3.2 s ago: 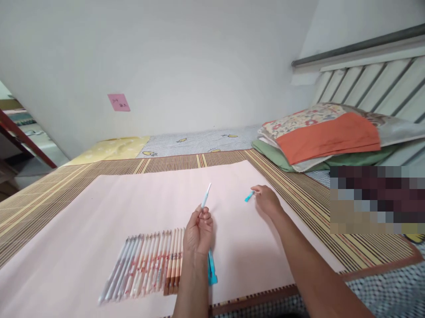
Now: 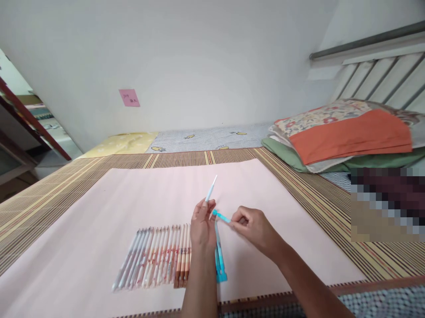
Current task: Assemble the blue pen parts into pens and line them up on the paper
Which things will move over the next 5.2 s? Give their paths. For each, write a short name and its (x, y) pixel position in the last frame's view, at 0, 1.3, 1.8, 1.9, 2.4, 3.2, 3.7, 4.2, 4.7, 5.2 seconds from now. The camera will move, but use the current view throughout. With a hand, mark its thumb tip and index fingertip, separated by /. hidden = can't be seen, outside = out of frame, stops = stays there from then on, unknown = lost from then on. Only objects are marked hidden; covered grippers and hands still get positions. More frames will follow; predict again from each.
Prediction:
light blue pen front section with refill: (211, 190) (208, 191) (207, 191) (207, 191) (209, 191) (216, 190) (219, 194) (223, 201) (224, 205) (225, 205)
turquoise pen barrel: (222, 216) (210, 225) (209, 224) (210, 224) (212, 225) (231, 213) (246, 195) (256, 199) stops
left hand: (207, 201)/(206, 201) (204, 199)/(202, 204) (203, 200)/(200, 205) (202, 199)/(200, 204) (204, 198)/(202, 202) (209, 200)/(210, 203) (210, 201)/(209, 200) (212, 202)/(210, 204) (213, 200)/(217, 213) (222, 204)/(219, 203)
right hand: (233, 221)/(237, 225) (219, 217)/(225, 222) (221, 224)/(214, 224) (219, 224)/(213, 225) (221, 227)/(220, 235) (232, 209)/(226, 206) (246, 198)/(245, 194) (250, 200)/(250, 196) (245, 200)/(241, 198) (242, 200)/(239, 199)

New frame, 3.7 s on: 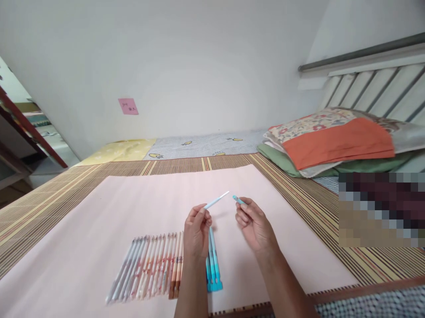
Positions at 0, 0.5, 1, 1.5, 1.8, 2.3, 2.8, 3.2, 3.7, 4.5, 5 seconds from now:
light blue pen front section with refill: (215, 201) (219, 207) (220, 211) (221, 211) (221, 212) (222, 214) (224, 212) (222, 213) (222, 215) (219, 214) (217, 212)
turquoise pen barrel: (240, 201) (249, 205) (244, 205) (247, 206) (249, 211) (249, 206) (249, 205) (247, 207) (247, 207) (242, 205) (241, 207)
left hand: (206, 207)/(206, 206) (208, 209)/(206, 210) (209, 206)/(213, 219) (217, 211)/(215, 210) (216, 209)/(213, 218) (227, 216)/(222, 210) (222, 210)/(223, 217) (227, 214)/(223, 212) (231, 214)/(227, 214) (226, 214)/(225, 213) (222, 212)/(219, 211)
right hand: (240, 204)/(240, 200) (245, 206)/(245, 202) (240, 206)/(236, 204) (237, 206)/(234, 206) (232, 213)/(232, 208) (234, 204)/(234, 211) (233, 204)/(232, 207) (234, 203)/(234, 209) (234, 203)/(233, 214) (231, 205)/(229, 209) (229, 205)/(226, 209)

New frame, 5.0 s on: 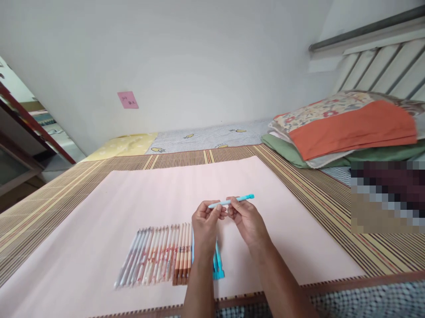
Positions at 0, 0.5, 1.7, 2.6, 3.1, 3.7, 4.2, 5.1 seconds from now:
light blue pen front section with refill: (217, 205) (212, 203) (213, 203) (212, 213) (225, 229) (220, 233) stops
turquoise pen barrel: (242, 199) (238, 199) (240, 202) (231, 238) (234, 258) (226, 261) stops
left hand: (222, 204)/(220, 203) (212, 202)/(211, 202) (215, 202)/(214, 204) (212, 202)/(208, 216) (178, 202)/(179, 203) (182, 206)/(180, 204) (184, 206)/(183, 203) (177, 207)/(176, 204)
right hand: (230, 198)/(227, 201) (253, 187)/(231, 190) (253, 192)/(234, 195) (215, 225)/(222, 227) (222, 240)/(229, 239) (220, 241)/(225, 238) (226, 237)/(224, 234) (232, 256)/(227, 258)

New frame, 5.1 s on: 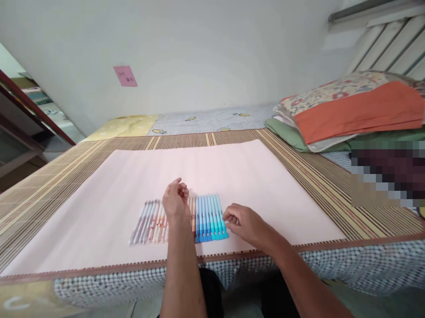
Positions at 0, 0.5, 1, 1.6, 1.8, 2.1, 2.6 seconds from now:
left hand: (181, 180)/(180, 179) (160, 216)/(164, 213) (166, 317)/(170, 305) (168, 316)/(171, 307) (169, 316)/(171, 307) (167, 317)/(170, 306) (166, 313)/(171, 303)
right hand: (231, 223)/(226, 224) (221, 237)/(213, 229) (217, 234)/(211, 234) (217, 235)/(216, 235) stops

